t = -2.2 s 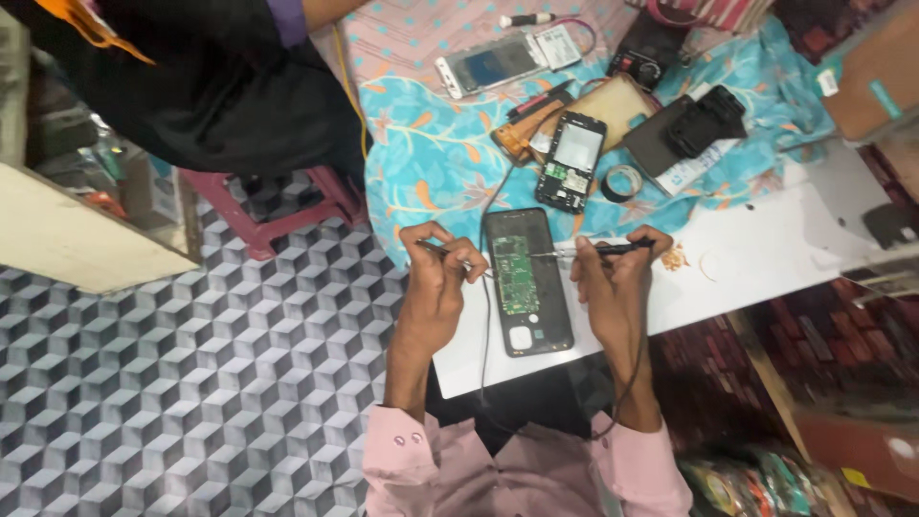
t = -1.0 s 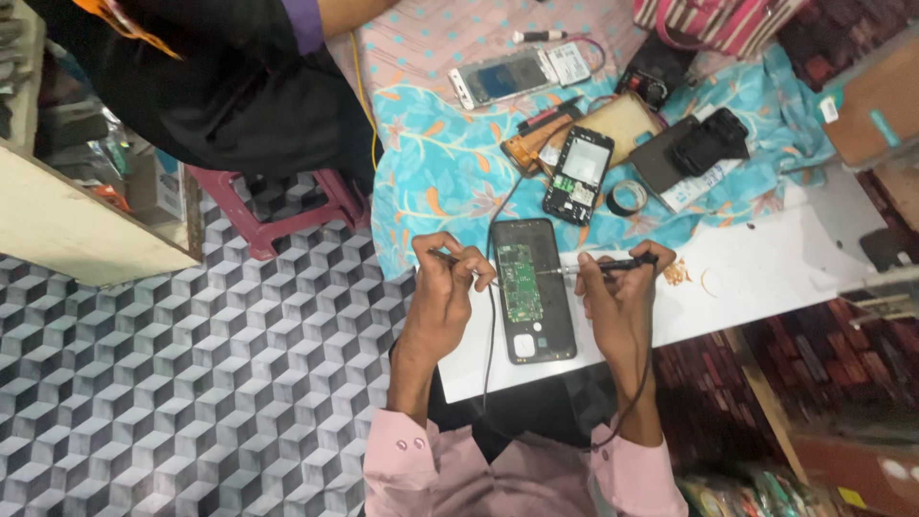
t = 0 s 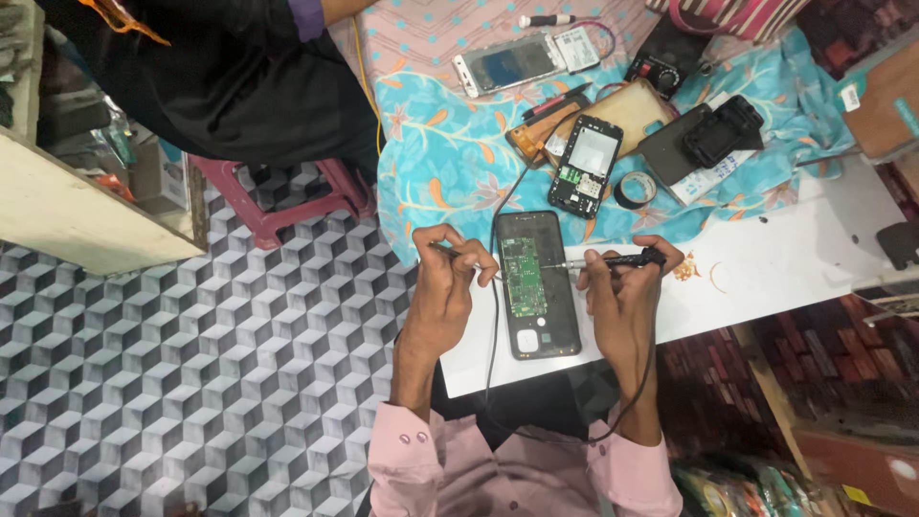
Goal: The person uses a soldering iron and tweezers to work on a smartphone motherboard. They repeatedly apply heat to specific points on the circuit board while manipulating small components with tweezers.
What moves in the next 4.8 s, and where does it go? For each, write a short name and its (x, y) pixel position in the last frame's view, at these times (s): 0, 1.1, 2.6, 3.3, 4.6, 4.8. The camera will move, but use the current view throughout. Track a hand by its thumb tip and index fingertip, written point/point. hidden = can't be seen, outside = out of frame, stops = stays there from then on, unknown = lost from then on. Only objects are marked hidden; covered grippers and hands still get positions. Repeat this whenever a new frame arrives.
right hand: (591, 258)/(590, 276) (591, 247)/(592, 283) (594, 245)/(601, 263) (592, 251)/(607, 258) (590, 262)/(631, 252) (590, 264)/(627, 257)

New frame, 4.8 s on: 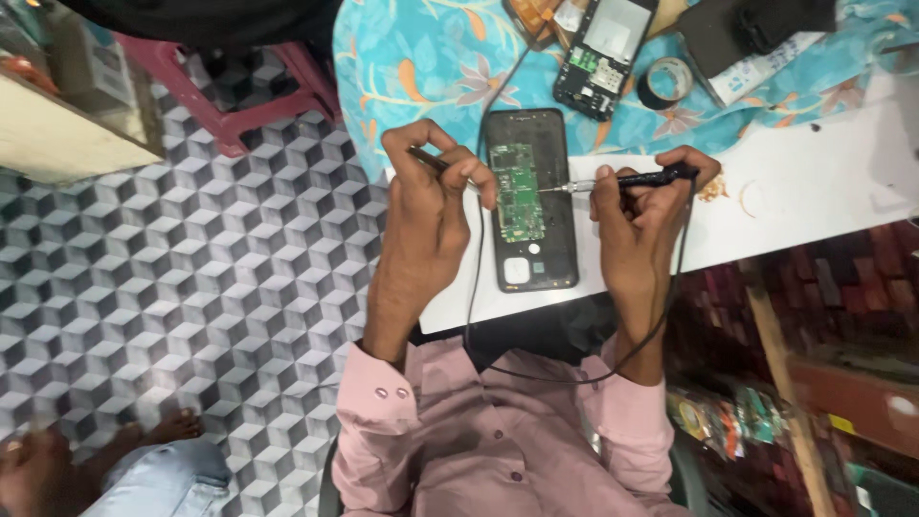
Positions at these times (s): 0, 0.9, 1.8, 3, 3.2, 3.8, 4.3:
black corded soldering iron: (623, 181) (619, 180) (622, 177) (697, 178) (616, 160) (811, 229) outside
left hand: (457, 158)/(438, 153) (448, 153)/(439, 151) (456, 161)/(433, 165) (448, 171)/(431, 161) (444, 169)/(427, 161) (446, 172)/(422, 161) (449, 183)/(431, 171)
right hand: (603, 175)/(649, 168) (592, 174)/(592, 211) (606, 168)/(612, 182) (669, 150)/(666, 194) (593, 154)/(613, 167) (788, 207)/outside (650, 215)/(685, 211)

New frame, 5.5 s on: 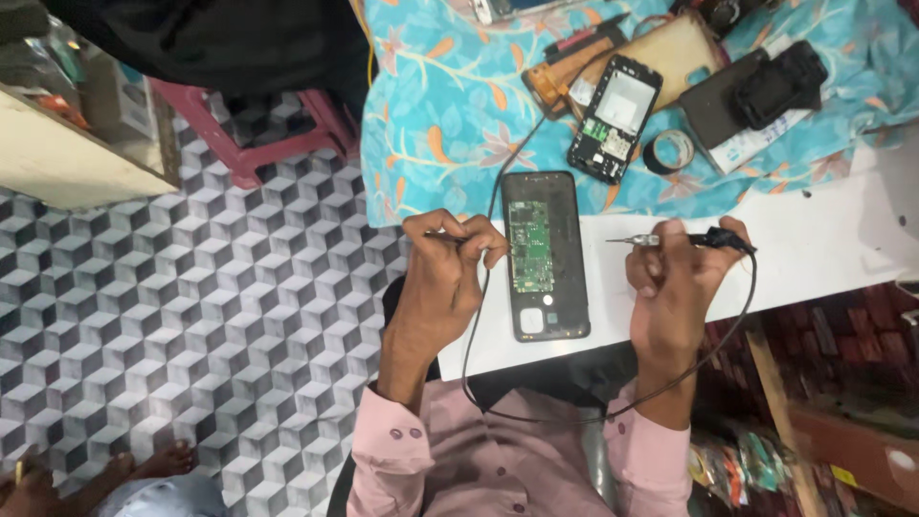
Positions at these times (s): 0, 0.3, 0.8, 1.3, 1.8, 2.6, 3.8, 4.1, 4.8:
black corded soldering iron: (686, 240) (643, 236) (636, 228) (637, 230) (635, 237) (629, 240) (625, 239) (630, 236) (632, 235)
metal tweezers: (459, 241) (465, 244) (462, 235) (465, 239) (464, 240) (459, 236) (459, 230) (461, 230) (381, 246)
left hand: (471, 232)/(450, 237) (479, 232)/(458, 238) (478, 231)/(459, 238) (477, 224)/(454, 233) (476, 226)/(449, 239) (471, 221)/(451, 230) (466, 217)/(448, 226) (470, 217)/(447, 231) (369, 230)/(355, 218)
right hand: (672, 224)/(714, 211) (621, 227)/(670, 233) (620, 226)/(650, 221) (611, 223)/(625, 226) (619, 230)/(669, 214) (616, 230)/(666, 220) (612, 226)/(664, 213) (612, 228)/(664, 216) (614, 223)/(668, 207)

